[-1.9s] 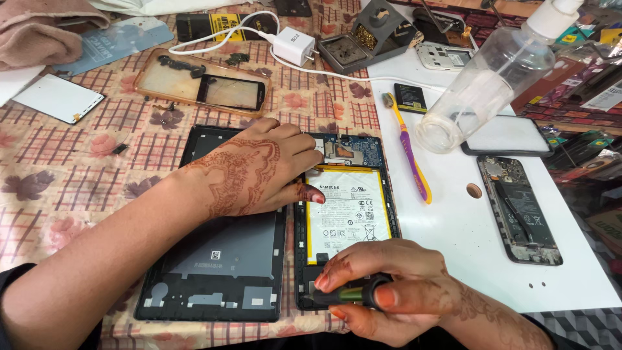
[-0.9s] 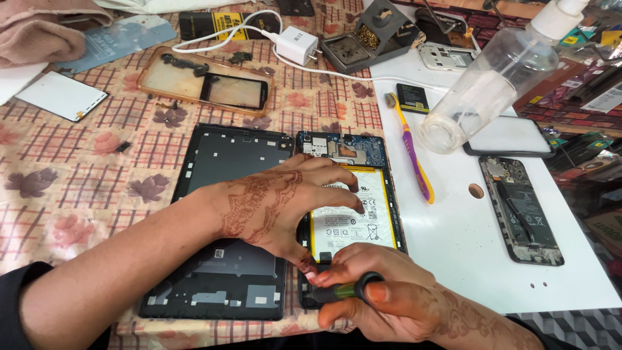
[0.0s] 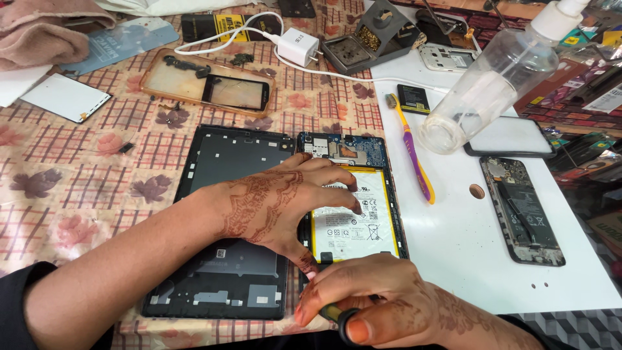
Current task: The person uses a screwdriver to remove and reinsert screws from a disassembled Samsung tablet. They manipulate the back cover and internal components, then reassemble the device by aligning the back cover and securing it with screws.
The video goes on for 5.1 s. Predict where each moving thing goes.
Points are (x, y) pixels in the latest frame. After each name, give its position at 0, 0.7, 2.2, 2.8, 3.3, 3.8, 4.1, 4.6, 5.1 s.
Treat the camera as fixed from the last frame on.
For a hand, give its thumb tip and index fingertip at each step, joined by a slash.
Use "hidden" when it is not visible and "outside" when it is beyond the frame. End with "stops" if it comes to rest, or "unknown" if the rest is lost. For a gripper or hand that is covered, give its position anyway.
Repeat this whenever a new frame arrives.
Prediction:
black and green precision screwdriver: (334, 315) (336, 288) (325, 291) (323, 288) (334, 297) (326, 295) (326, 297) (333, 288) (347, 268)
left hand: (303, 279)/(354, 211) (311, 279)/(361, 217) (296, 280)/(360, 237) (304, 284)/(359, 238) (303, 283)/(360, 238) (309, 287)/(357, 246) (303, 280)/(362, 247) (304, 284)/(364, 248) (297, 185)/(315, 132)
right hand: (352, 332)/(337, 319) (337, 298)/(342, 283) (330, 304)/(337, 275) (331, 342)/(340, 284) (328, 312)/(335, 264) (316, 319)/(338, 267) (312, 316)/(321, 277) (317, 319)/(334, 269) (332, 295)/(394, 238)

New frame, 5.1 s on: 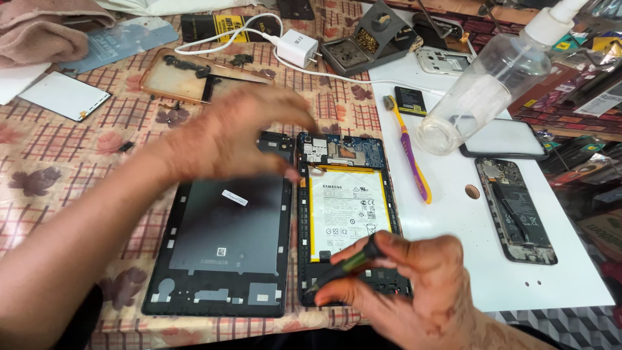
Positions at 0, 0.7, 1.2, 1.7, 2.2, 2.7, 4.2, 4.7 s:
black and green precision screwdriver: (345, 267) (317, 172) (313, 173) (311, 178) (311, 180) (309, 181) (311, 173) (321, 168)
black tablet back cover: (226, 220) (225, 221) (223, 218) (222, 216) (222, 215) (221, 215) (224, 214) (218, 206)
left hand: (296, 185)/(314, 133) (248, 179)/(262, 126) (221, 128)/(225, 117) (213, 119)/(225, 117) (195, 122)/(222, 118) (187, 119)/(219, 115) (194, 126)/(217, 121) (193, 110)/(213, 101)
right hand: (330, 294)/(392, 237) (335, 171)/(370, 153) (331, 169)/(355, 141) (327, 172)/(353, 143) (327, 172)/(353, 144) (323, 174)/(350, 148) (330, 167)/(359, 140) (343, 162)/(373, 135)

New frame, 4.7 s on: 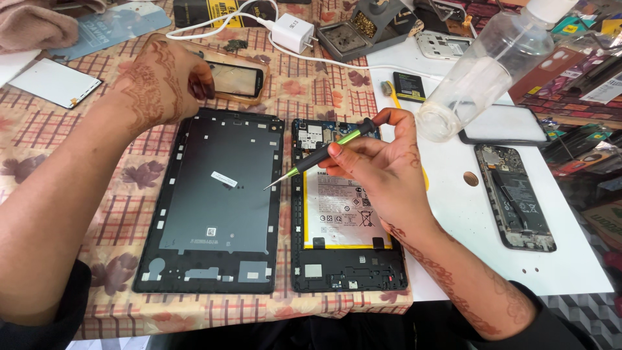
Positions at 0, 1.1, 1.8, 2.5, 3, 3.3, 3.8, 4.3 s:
black and green precision screwdriver: (319, 157) (346, 164) (358, 186) (443, 230) (438, 223) stops
black tablet back cover: (217, 196) (218, 199) (216, 184) stops
left hand: (190, 100)/(210, 90) (224, 110)/(240, 106) (293, 161)/(301, 149) (345, 278)/(356, 281) (338, 280)/(351, 282) (344, 299)/(372, 284) (341, 324)/(364, 292) (345, 327)/(391, 284)
right hand: (341, 150)/(372, 123) (365, 147)/(390, 116) (370, 164)/(383, 123) (463, 215)/(477, 181) (457, 214)/(488, 183) (466, 218)/(494, 183) (465, 220)/(492, 183) (463, 215)/(488, 185)

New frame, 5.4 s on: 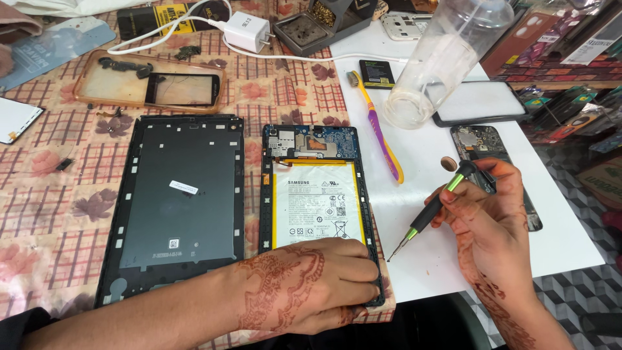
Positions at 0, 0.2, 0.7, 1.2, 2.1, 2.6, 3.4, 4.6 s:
black and green precision screwdriver: (430, 211) (429, 212) (433, 209) (430, 218) (423, 220) (427, 221) (430, 226) (410, 194)
opened Samsung tablet with exposed battery: (317, 210) (317, 210) (317, 210) (317, 210) (317, 210) (317, 210) (316, 210) (310, 182)
left hand: (344, 319)/(358, 303) (346, 320)/(347, 308) (343, 325)/(350, 312) (350, 324)/(360, 313) (348, 326)/(352, 314) (347, 329)/(349, 315) (348, 327)/(349, 314) (338, 275)/(342, 265)
right hand: (453, 196)/(474, 163) (451, 198)/(474, 162) (450, 201)/(489, 168) (442, 211)/(487, 175) (434, 213)/(475, 176) (438, 215)/(487, 178) (443, 224)/(494, 191) (405, 217)/(442, 174)

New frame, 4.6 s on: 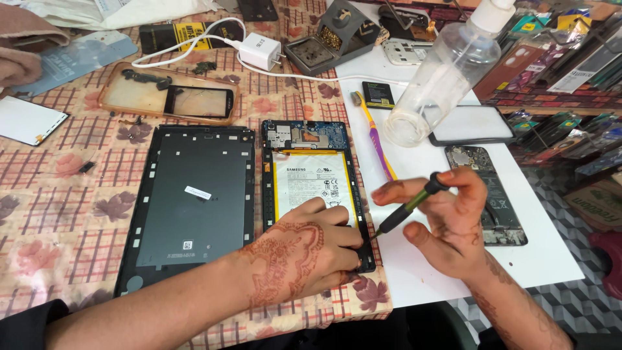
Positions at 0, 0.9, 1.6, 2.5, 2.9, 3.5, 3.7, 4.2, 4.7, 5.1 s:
black and green precision screwdriver: (406, 207) (411, 215) (416, 219) (417, 224) (419, 221) (417, 216) (413, 221) (382, 204) (248, 150) (252, 146)
left hand: (335, 283)/(339, 275) (322, 274)/(351, 263) (343, 259)/(348, 253) (344, 258)/(351, 254) (347, 259)/(352, 254) (220, 155)/(234, 95) (198, 157)/(195, 115) (200, 158)/(190, 121) stops
right hand: (401, 229)/(437, 190) (406, 229)/(441, 196) (400, 241)/(461, 200) (413, 248)/(458, 220) (423, 236)/(470, 211) (407, 230)/(461, 202) (401, 243)/(436, 194) (381, 231)/(399, 169) (241, 157)/(268, 96) (249, 148)/(274, 96)

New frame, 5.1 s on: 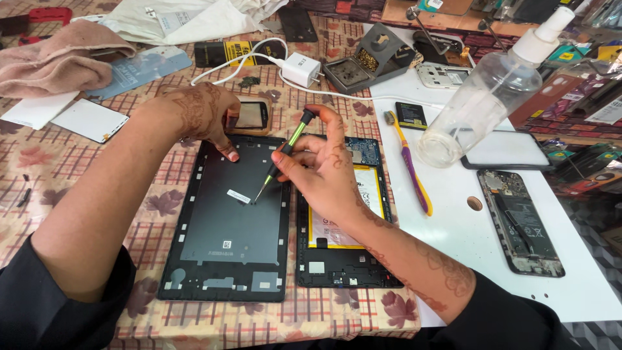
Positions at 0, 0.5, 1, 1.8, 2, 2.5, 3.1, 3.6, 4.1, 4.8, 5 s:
black and green precision screwdriver: (283, 157) (281, 155) (284, 152) (359, 163) (374, 181) (375, 196) (353, 196) (391, 200) (401, 233) (396, 236) (394, 237)
left hand: (231, 164)/(222, 131) (230, 164)/(223, 129) (229, 164)/(224, 128) (229, 162)/(234, 123) (259, 152)/(276, 124) (311, 239)/(346, 187) (309, 236)/(345, 186) (323, 239)/(345, 197) (340, 276)/(354, 275) (343, 280)/(353, 275) (344, 282)/(352, 276)
right hand: (280, 158)/(308, 110) (277, 160)/(303, 107) (279, 156)/(310, 104) (358, 166)/(389, 115) (375, 181)/(404, 130) (372, 202)/(406, 144) (348, 208)/(390, 147) (385, 210)/(434, 151) (400, 241)/(436, 181) (392, 247)/(430, 185) (391, 248)/(429, 185)

